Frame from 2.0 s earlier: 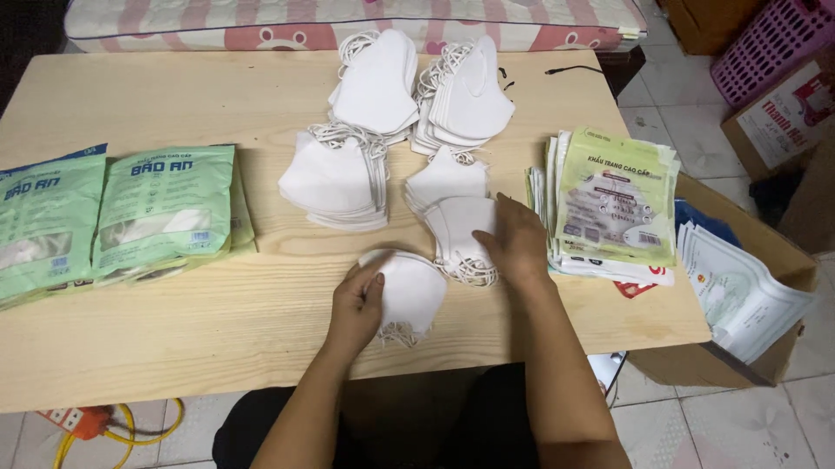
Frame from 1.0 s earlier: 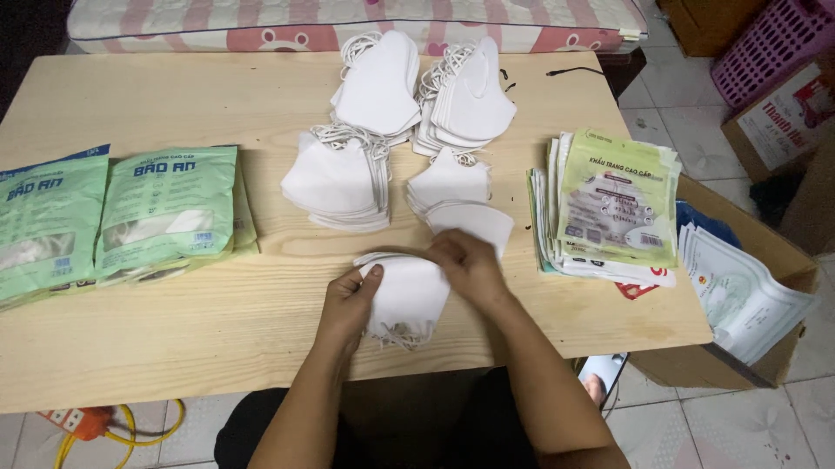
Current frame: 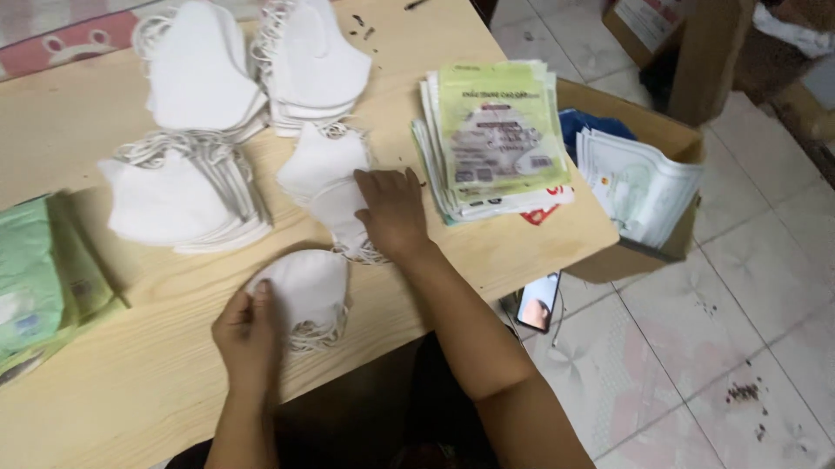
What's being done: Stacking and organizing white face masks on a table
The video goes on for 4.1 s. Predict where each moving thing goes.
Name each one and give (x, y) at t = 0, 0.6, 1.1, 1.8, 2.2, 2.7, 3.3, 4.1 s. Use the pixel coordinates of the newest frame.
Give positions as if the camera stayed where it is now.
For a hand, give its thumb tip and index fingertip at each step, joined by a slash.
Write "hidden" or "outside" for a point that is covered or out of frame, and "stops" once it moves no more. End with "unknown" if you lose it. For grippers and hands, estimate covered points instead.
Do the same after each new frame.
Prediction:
stack of white face masks: (305, 294) (301, 295) (291, 305) (316, 301) (318, 300) (313, 300) (311, 303) (306, 301)
white face mask: (342, 214) (347, 221) (327, 277) (306, 295) (307, 296) (301, 297) (292, 302) hidden
white face mask: hidden hidden hidden (329, 215) (329, 215) (328, 220) (285, 264) (275, 306)
left hand: (263, 284)/(270, 313) (257, 283)/(267, 281) (252, 284)/(266, 272) (271, 282)/(285, 269) (273, 281)/(287, 270) (268, 281)/(282, 271) (269, 281)/(283, 273) (263, 281)/(276, 271)
right hand: (359, 214)/(359, 175) (358, 207)/(359, 202) (336, 245)/(335, 230) (324, 233)/(325, 225) (361, 213)/(366, 172) (368, 214)/(364, 173) (338, 234)/(344, 218) (312, 276)/(319, 260)

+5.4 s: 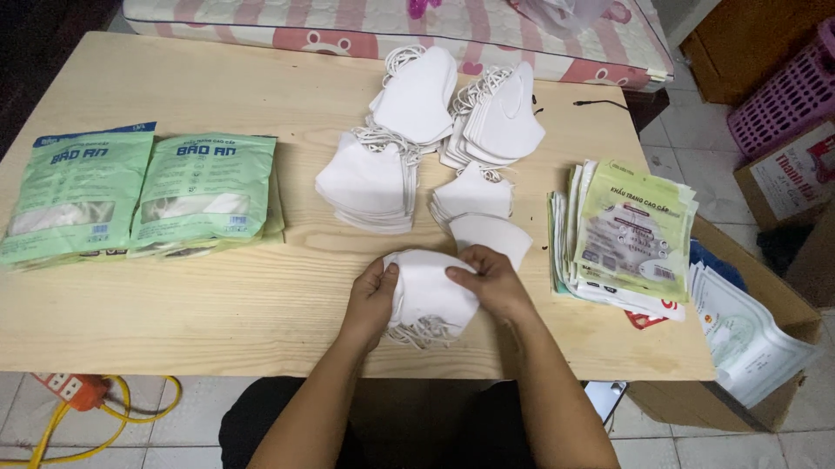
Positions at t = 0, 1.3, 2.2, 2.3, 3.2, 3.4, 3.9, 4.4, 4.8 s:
white face mask: (492, 237) (482, 245) (426, 288) (426, 288) (432, 293) stops
white face mask: hidden hidden (494, 239) (494, 239) (480, 246) (481, 247) (483, 244) (483, 244) (476, 245)
left hand: (393, 264)/(407, 255) (396, 266)/(406, 259) (393, 260)/(406, 256) (399, 265)/(408, 259) (401, 278)/(413, 260) (407, 285)/(415, 265) (404, 282)/(415, 267) (404, 283)/(415, 267) (399, 290)/(407, 271)
right hand: (452, 269)/(458, 262) (507, 239)/(512, 236) (443, 269)/(451, 265) (442, 269)/(449, 265) (498, 245)/(514, 233) (501, 244)/(511, 237) (509, 232)/(512, 226) (513, 239)/(515, 232) (504, 237)/(504, 229)

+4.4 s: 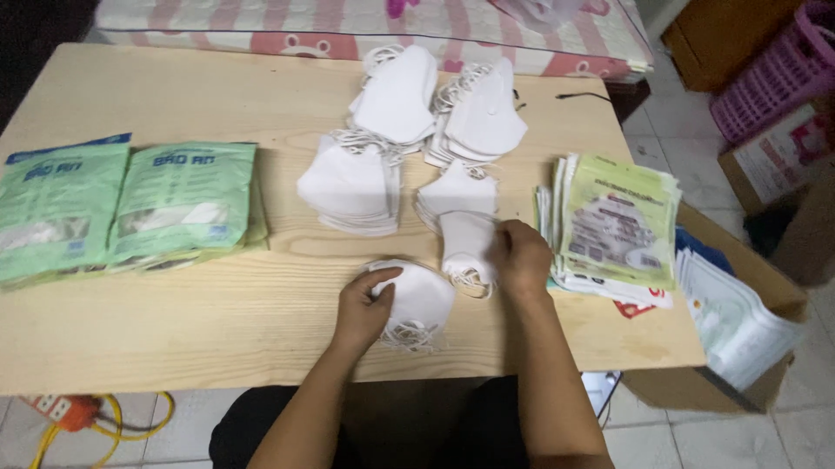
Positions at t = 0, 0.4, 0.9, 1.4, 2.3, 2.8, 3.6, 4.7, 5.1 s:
white face mask: (468, 244) (462, 245) (467, 247) (457, 259) (438, 276) (425, 294) (412, 291) hidden hidden
white face mask: hidden hidden hidden hidden (483, 231) (483, 231) (471, 242) (416, 290) (418, 291)
left hand: (390, 288)/(400, 271) (385, 295)/(393, 275) (392, 293)/(395, 278) (388, 260)/(404, 271) (387, 273)/(391, 264) (388, 281)/(403, 273) (369, 267)/(382, 266) (379, 268)/(393, 263) (379, 268)/(391, 263)
right hand: (498, 237)/(499, 230) (489, 236)/(489, 227) (495, 231)/(491, 231) (496, 236)/(499, 230) (476, 251)/(477, 242) (452, 265)/(451, 260) (488, 246)/(505, 221) (434, 273)/(442, 268) (482, 249)/(503, 218)

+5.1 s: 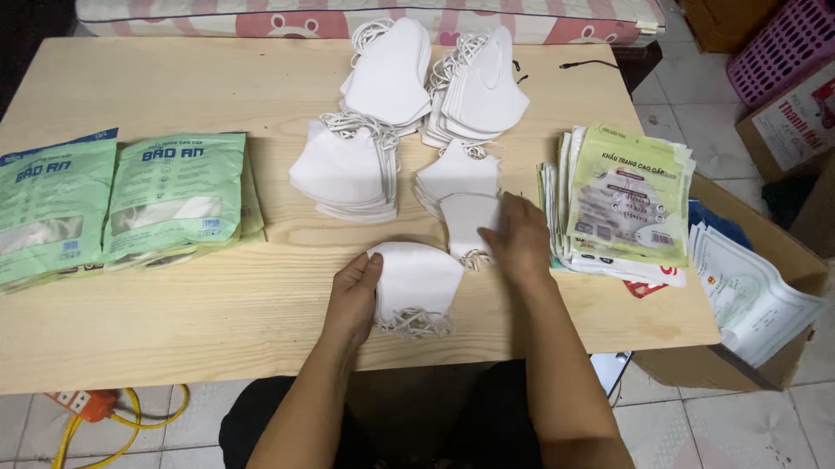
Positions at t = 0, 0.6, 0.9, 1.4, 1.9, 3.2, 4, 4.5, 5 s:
white face mask: (417, 276) (417, 277) (397, 279) hidden hidden hidden hidden hidden hidden
white face mask: (470, 221) (473, 226) (451, 248) (410, 275) (414, 278) hidden hidden hidden hidden
white face mask: hidden hidden hidden (475, 220) (459, 223) (421, 278) (421, 279) (407, 280) hidden
white face mask: hidden hidden hidden hidden hidden (480, 219) (472, 228) (475, 242) (423, 277)
right hand: (483, 231)/(504, 197) (500, 212)/(507, 210) (476, 224)/(479, 222) (433, 253)/(440, 253) (471, 241)/(493, 212) (437, 259)/(440, 249) (494, 222)/(505, 213) (514, 225)/(521, 215) (450, 257)/(453, 245)

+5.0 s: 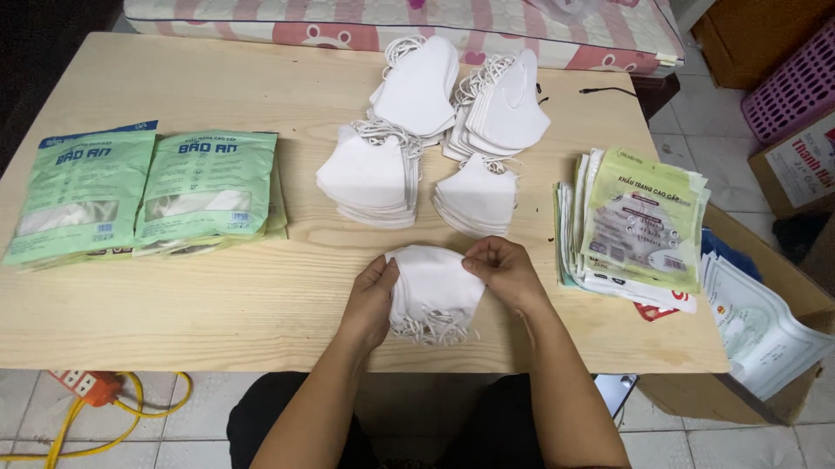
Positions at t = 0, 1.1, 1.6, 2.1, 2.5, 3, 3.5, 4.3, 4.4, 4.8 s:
stack of white face masks: (433, 294) (431, 296) (430, 296) (437, 297) (434, 297) (354, 265) (416, 285) (424, 283) (422, 281) (432, 292)
small stack of white face masks: hidden hidden hidden hidden hidden (426, 290) (484, 232) stops
white face mask: hidden hidden hidden hidden hidden hidden hidden (508, 241) (502, 250) (446, 289)
left hand: (396, 256)/(409, 250) (408, 262)/(417, 253) (402, 264)/(411, 255) (403, 264)/(411, 254) (407, 267)/(413, 258) (323, 239)/(329, 219) (380, 254)/(385, 241) (394, 256)/(398, 243) (394, 256)/(397, 244) (409, 259)/(418, 252)
right hand: (464, 264)/(468, 252) (443, 275)/(447, 252) (453, 278)/(457, 253) (459, 271)/(462, 261) (450, 263)/(451, 252) (421, 301)/(434, 254) (493, 241)/(510, 205) (528, 229)/(537, 218) (527, 238)/(538, 222) (456, 263)/(461, 253)

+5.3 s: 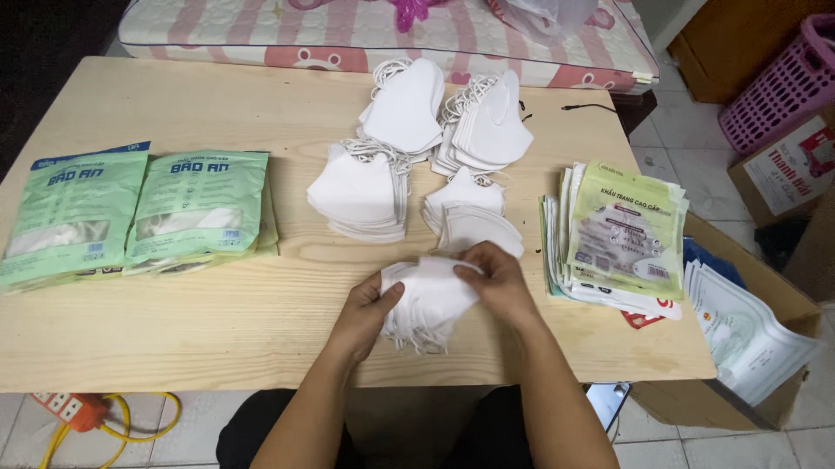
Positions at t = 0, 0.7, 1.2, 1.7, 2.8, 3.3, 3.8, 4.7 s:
stack of white face masks: (417, 307) (427, 313) (428, 315) (420, 306) (394, 317) (386, 309) (396, 310) (399, 296)
white face mask: (438, 292) (433, 313) (432, 314) (422, 301) hidden hidden hidden hidden
left hand: (406, 280)/(411, 266) (418, 289)/(420, 274) (410, 292)/(413, 272) (397, 286)/(407, 268) (377, 291)/(362, 267) (319, 273)/(360, 266) (335, 273)/(365, 259) (387, 286)/(387, 269)
right hand: (457, 272)/(465, 263) (437, 288)/(443, 277) (489, 261)/(504, 228) (505, 241)/(505, 236) (399, 331)/(395, 296) (398, 317)/(395, 297) (415, 305)/(410, 301) (459, 273)/(438, 252)

